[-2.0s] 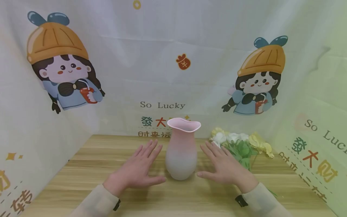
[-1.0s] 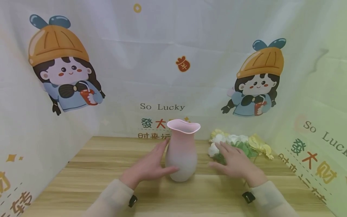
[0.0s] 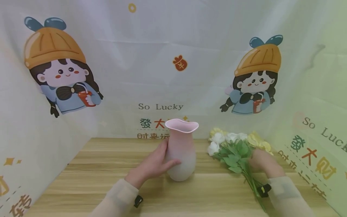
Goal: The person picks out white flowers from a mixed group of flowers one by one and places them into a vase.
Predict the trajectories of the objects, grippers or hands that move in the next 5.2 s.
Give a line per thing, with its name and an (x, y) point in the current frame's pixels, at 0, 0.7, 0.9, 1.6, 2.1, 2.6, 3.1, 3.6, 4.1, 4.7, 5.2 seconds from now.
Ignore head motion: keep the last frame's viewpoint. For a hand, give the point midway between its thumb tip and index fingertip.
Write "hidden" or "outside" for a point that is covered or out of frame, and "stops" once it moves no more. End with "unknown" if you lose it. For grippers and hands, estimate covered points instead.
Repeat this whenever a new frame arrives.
large open white rose with leafy stem: (244, 148) (244, 149) (244, 149) (243, 148) (242, 145) (245, 138) (247, 131) (247, 124) (246, 122) (246, 108) (245, 104)
right hand: (243, 159) (243, 166) (243, 165) (241, 166) (240, 165) (239, 159) (239, 156) (238, 152) (237, 151) (234, 140) (233, 134)

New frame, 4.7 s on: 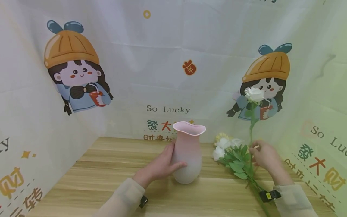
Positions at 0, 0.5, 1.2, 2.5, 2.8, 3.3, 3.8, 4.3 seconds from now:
large open white rose with leafy stem: (253, 113) (252, 110) (253, 98) (234, 72) (257, 70) (286, 83) (262, 81) (236, 85)
right hand: (240, 145) (239, 139) (241, 130) (216, 114) (219, 111) (222, 111) (206, 117) (197, 120)

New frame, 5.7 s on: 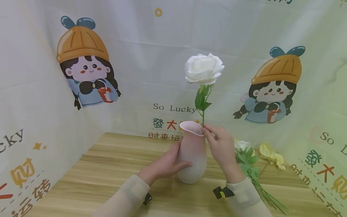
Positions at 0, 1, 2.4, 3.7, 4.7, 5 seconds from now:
large open white rose with leafy stem: (204, 92) (196, 114) stops
right hand: (196, 126) (196, 128) (199, 126) (220, 134) unknown

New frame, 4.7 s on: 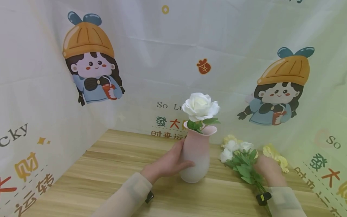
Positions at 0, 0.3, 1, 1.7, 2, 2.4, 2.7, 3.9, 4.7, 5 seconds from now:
white rose with curved leafy stem: (239, 156) (239, 156) (238, 157) (237, 157) (237, 157) (236, 154) (232, 157) hidden (235, 153) (236, 147)

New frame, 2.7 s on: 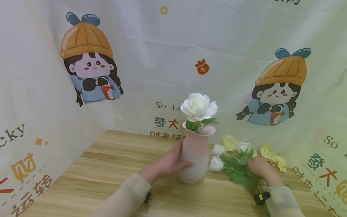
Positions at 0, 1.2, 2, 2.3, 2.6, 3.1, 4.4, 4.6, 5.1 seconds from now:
white rose with curved leafy stem: (230, 157) hidden (233, 153) (234, 147) (236, 139) (239, 130) (241, 112) (241, 112) (241, 107)

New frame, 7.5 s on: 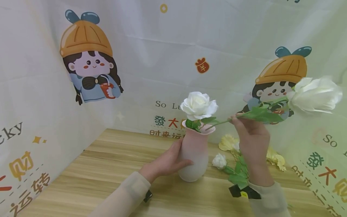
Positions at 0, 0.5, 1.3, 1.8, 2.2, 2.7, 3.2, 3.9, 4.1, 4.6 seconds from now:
white rose with curved leafy stem: (279, 105) (253, 104) (249, 112) (248, 112) (245, 111) (239, 111) (224, 115) (209, 115) stops
right hand: (226, 117) (214, 121) (211, 123) (214, 122) (215, 120) (210, 123) (210, 125) (193, 132) (197, 130) (206, 127)

